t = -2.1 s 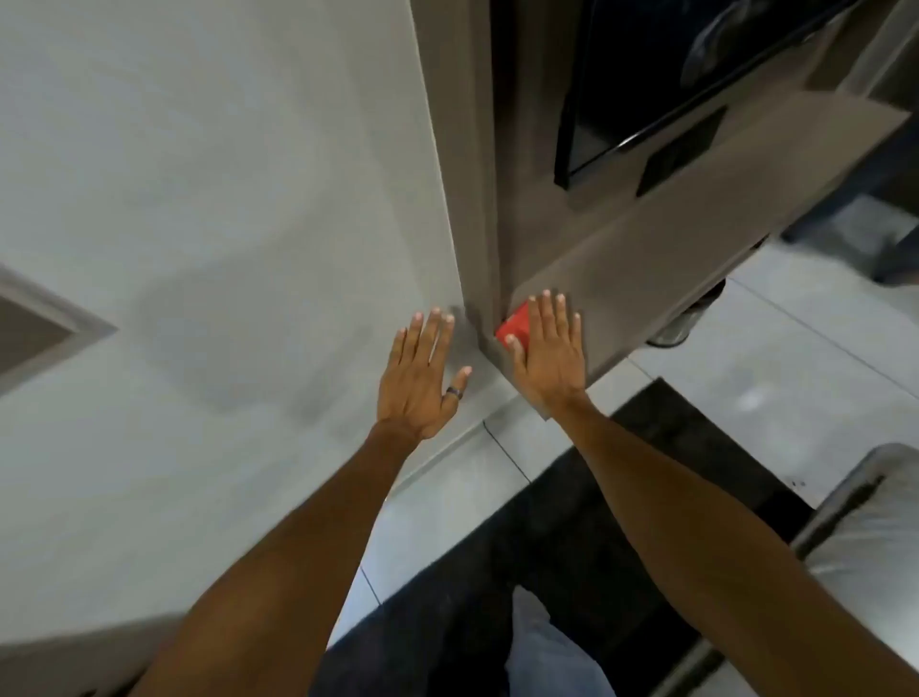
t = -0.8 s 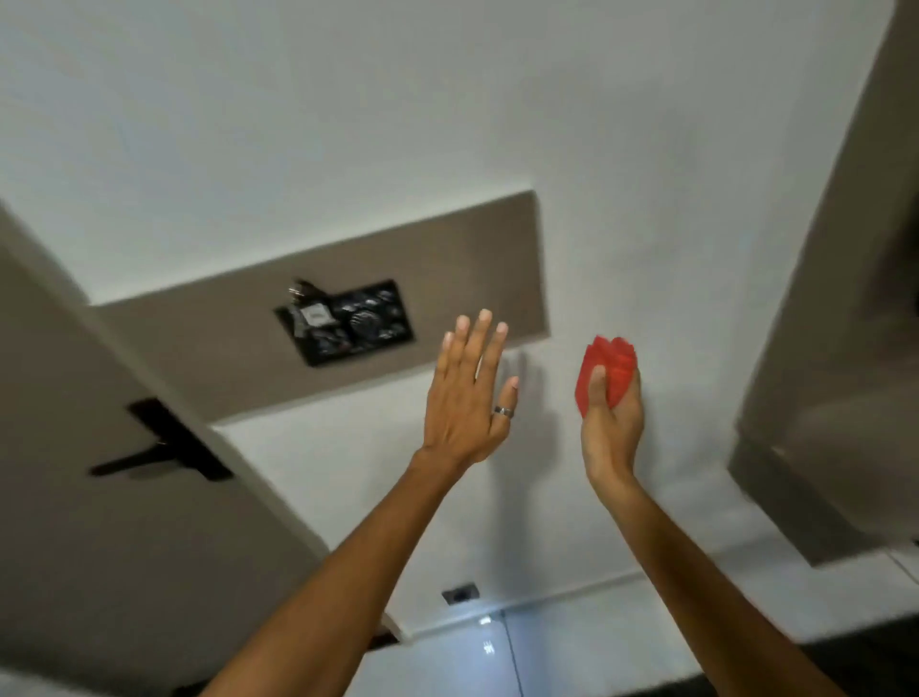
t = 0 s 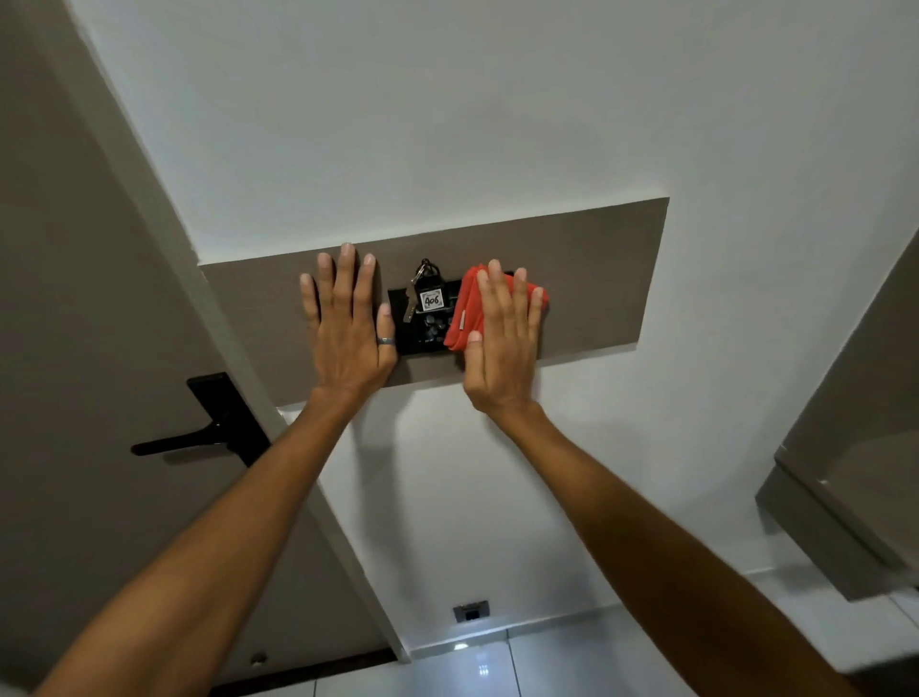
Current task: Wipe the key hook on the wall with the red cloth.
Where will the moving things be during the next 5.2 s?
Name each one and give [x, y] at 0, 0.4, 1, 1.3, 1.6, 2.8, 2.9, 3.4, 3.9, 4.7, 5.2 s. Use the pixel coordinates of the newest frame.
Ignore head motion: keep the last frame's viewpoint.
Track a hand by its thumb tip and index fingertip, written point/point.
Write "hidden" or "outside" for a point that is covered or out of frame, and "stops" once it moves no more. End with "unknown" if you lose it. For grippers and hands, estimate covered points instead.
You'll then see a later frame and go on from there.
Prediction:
red folded cloth: [490, 308] [496, 309] [498, 322] [486, 285] [495, 299] [492, 304] [494, 298] [522, 344] [495, 300] [493, 291] [506, 307]
right hand: [471, 327]/[486, 271] [464, 327]/[464, 276] [466, 339]/[464, 295] [458, 292]/[467, 243] [461, 322]/[459, 275] [456, 321]/[451, 279] [465, 321]/[457, 279] [484, 363]/[490, 323] [466, 324]/[458, 277] [462, 313]/[458, 262] [495, 328]/[473, 290]

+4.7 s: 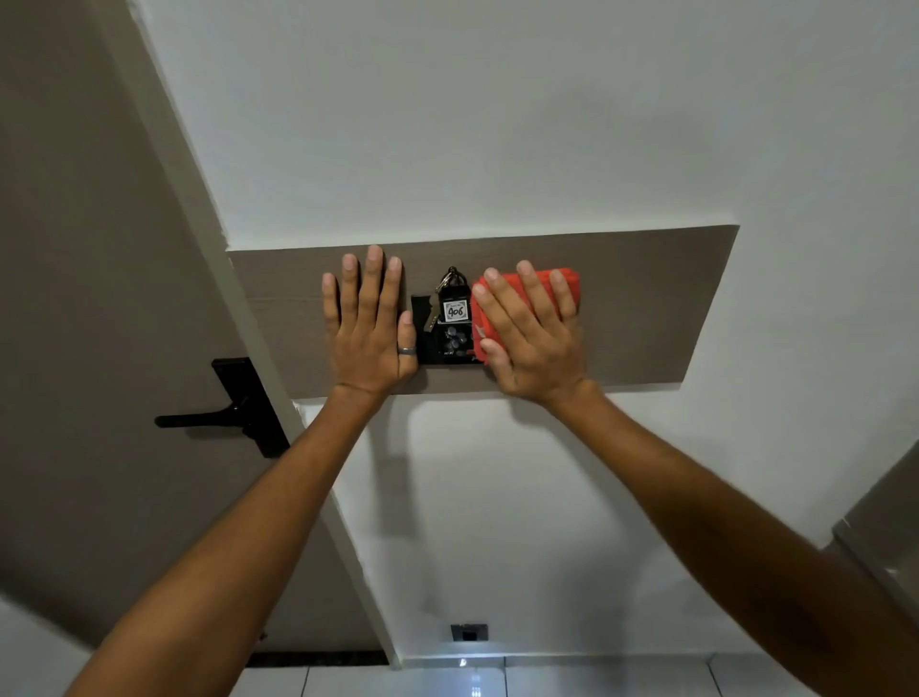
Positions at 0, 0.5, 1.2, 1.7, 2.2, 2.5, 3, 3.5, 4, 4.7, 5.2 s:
red folded cloth: [523, 309] [536, 328] [457, 331] [461, 336] [466, 347] [473, 353] [513, 327] [526, 335] [524, 319] [535, 335] [875, 561]
left hand: [400, 309]/[380, 256] [396, 310]/[380, 256] [398, 310]/[382, 259] [398, 311]/[383, 258] [399, 314]/[384, 261] [397, 312]/[382, 260] [397, 314]/[380, 262] [393, 313]/[378, 260] [395, 315]/[378, 261] [407, 325]/[383, 274] [796, 535]/[787, 479]
right hand: [486, 329]/[488, 275] [521, 349]/[501, 306] [420, 336]/[442, 292] [427, 349]/[444, 304] [427, 351]/[453, 307] [442, 370]/[441, 327] [476, 338]/[486, 288] [493, 348]/[492, 304] [496, 325]/[497, 281] [546, 355]/[508, 321] [890, 579]/[870, 541]

